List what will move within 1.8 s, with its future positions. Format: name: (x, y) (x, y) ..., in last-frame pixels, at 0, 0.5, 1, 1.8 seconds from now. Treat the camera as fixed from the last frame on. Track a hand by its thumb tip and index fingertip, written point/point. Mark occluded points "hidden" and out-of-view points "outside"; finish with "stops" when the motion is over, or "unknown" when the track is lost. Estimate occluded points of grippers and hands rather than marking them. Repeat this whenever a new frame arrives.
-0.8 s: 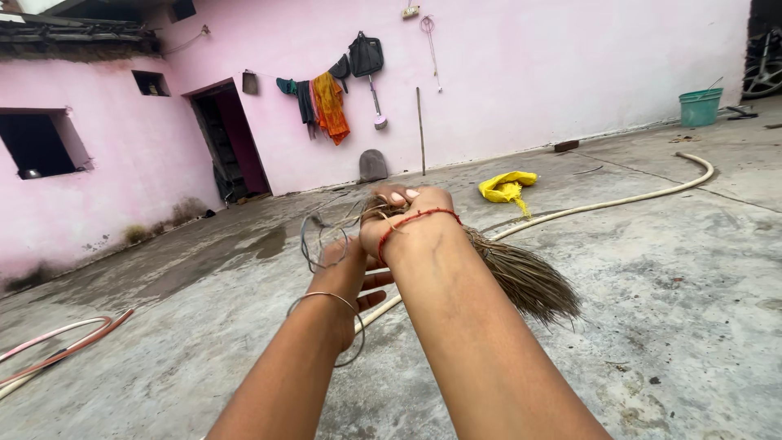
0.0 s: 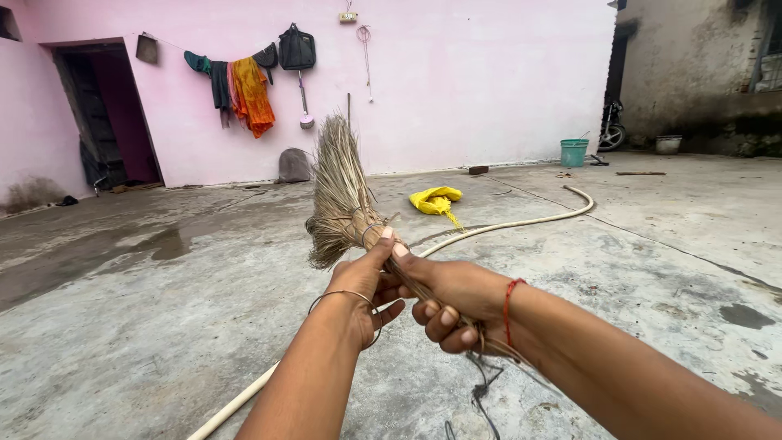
straw hand broom: (365, 229) (407, 204) (336, 202) (398, 199)
left hand: (389, 234)/(399, 262) (421, 215)/(421, 234) (271, 233)/(281, 244) (300, 202)/(303, 204)
right hand: (401, 246)/(382, 304) (410, 255)/(414, 253) (289, 218)/(302, 233) (353, 214)/(368, 224)

